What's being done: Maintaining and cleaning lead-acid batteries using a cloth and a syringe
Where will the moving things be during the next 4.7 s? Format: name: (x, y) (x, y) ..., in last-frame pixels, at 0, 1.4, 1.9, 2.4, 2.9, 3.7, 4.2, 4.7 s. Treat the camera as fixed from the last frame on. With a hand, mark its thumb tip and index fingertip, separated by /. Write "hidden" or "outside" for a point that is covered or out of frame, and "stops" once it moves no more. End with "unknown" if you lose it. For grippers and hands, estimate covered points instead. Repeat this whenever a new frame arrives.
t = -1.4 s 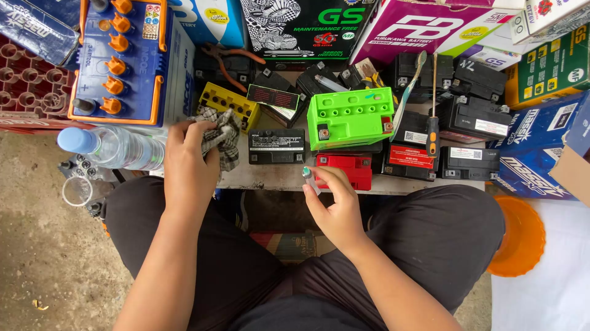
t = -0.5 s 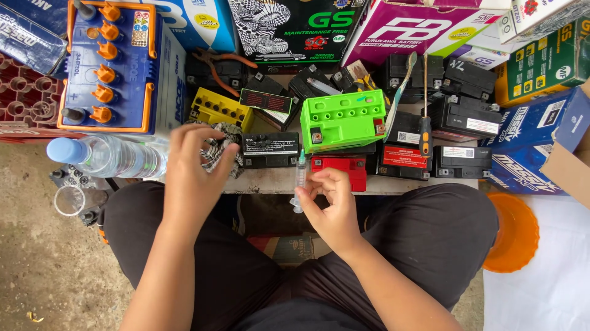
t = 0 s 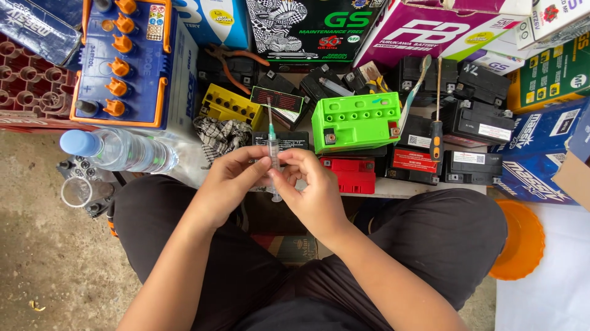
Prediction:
syringe with green needle hub: (274, 158) (228, 81) (229, 85) hidden hidden hidden (252, 79) (252, 79)
left hand: (267, 161)/(273, 152) (226, 91)/(220, 76) (239, 87)/(212, 66) (269, 95)/(270, 72) (274, 102)/(278, 78) (272, 103)/(278, 83) (275, 106)/(283, 88) (267, 127)/(276, 116)
right hand: (272, 171)/(282, 154) (285, 152)/(276, 137) (285, 146)/(278, 134) (407, 121)/(410, 111) (403, 114)/(399, 109) (411, 120)/(395, 112) (412, 121)/(393, 114) (417, 123)/(390, 111)

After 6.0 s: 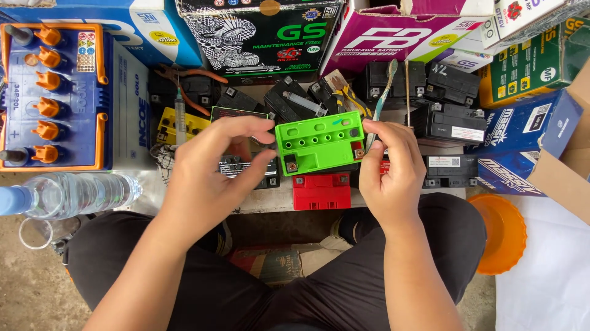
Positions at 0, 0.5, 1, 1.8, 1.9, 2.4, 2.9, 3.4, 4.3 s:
small black rubber cap: (274, 146) (287, 143) stops
left hand: (269, 160)/(267, 124) (283, 157)/(286, 116) (283, 160)/(283, 129) (278, 161)/(287, 147) (279, 161)/(288, 147) (262, 159)/(263, 130) (230, 175)/(232, 151) (221, 175)/(226, 152) (270, 163)/(271, 144)
right hand: (374, 144)/(369, 123) (373, 144)/(368, 126) (373, 144)/(368, 126) (373, 148)/(380, 114) (362, 158)/(384, 106) (319, 179)/(366, 104) stops

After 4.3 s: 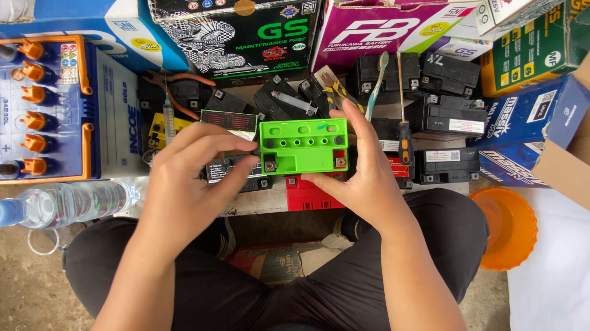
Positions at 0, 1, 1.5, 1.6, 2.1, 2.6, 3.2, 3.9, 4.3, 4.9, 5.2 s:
small black rubber cap: (256, 152) (283, 141) stops
left hand: (250, 166)/(249, 147) (276, 154)/(280, 135) (269, 155)/(272, 133) (268, 159)/(273, 140) (273, 164)/(282, 143) (276, 168)/(288, 147) (270, 174)/(285, 144) (221, 181)/(225, 151) (214, 180)/(218, 146) (291, 157)/(301, 117) (292, 156)/(299, 111)

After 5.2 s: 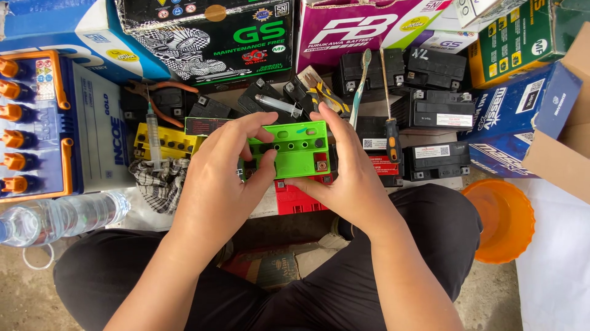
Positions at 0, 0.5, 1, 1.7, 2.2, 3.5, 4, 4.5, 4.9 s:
left hand: (269, 162)/(271, 116) (257, 169)/(263, 130) (263, 167)/(269, 128) (272, 167)/(283, 130) (275, 168)/(292, 130) (201, 186)/(203, 164) (208, 176)/(210, 165) (203, 177)/(202, 162) (209, 175)/(202, 158)

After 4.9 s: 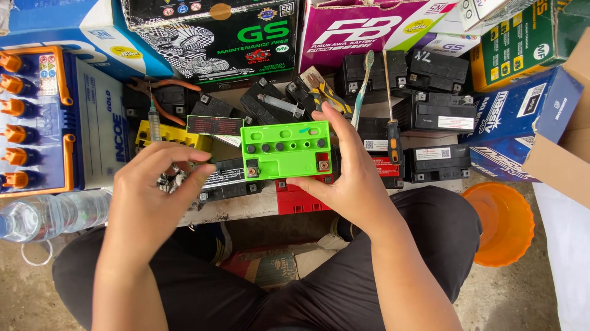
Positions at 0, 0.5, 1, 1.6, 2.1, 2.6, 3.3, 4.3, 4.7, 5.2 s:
small black rubber cap: (211, 162) (292, 143) (294, 145) stops
left hand: (212, 173)/(206, 156) (288, 154)/(289, 136) (288, 159)/(295, 139) (295, 162)/(294, 145) (294, 164)/(292, 144) (295, 168)/(293, 148) (219, 179)/(220, 166) (303, 153)/(309, 135) stops
right hand: (293, 182)/(325, 108) (293, 182)/(326, 105) (296, 182)/(325, 106) (298, 182)/(324, 107) (299, 182)/(326, 105) (299, 182)/(324, 107) (293, 183)/(326, 108) (306, 172)/(326, 130) (311, 164)/(324, 131) (311, 166)/(322, 130)

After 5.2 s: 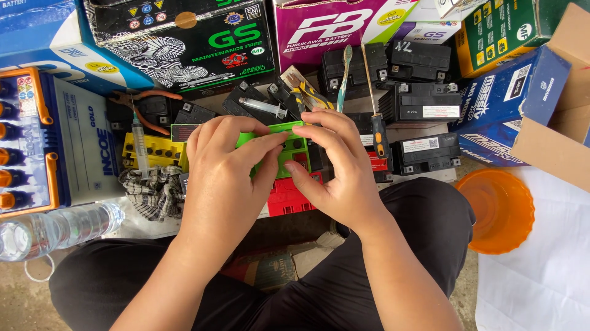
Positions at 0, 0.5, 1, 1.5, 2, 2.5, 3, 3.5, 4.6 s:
dark battery cover strip with green edge: (194, 132) (194, 132) (194, 132) (194, 132) (194, 132) (194, 132) (204, 132) (184, 122) (265, 146)
left hand: (276, 156)/(283, 137) (274, 158)/(282, 138) (274, 159)/(278, 144) (277, 167)/(281, 150) (266, 169)/(278, 140) (268, 174)/(281, 148) (187, 148)/(193, 121) (172, 144)/(165, 103) (244, 173)/(246, 107)
right hand: (288, 165)/(295, 129) (288, 166)/(295, 130) (288, 166)/(295, 130) (291, 167)/(298, 128) (288, 167)/(302, 120) (293, 164)/(311, 111) (324, 137)/(351, 96) (327, 136)/(354, 97) (307, 150)/(305, 121)

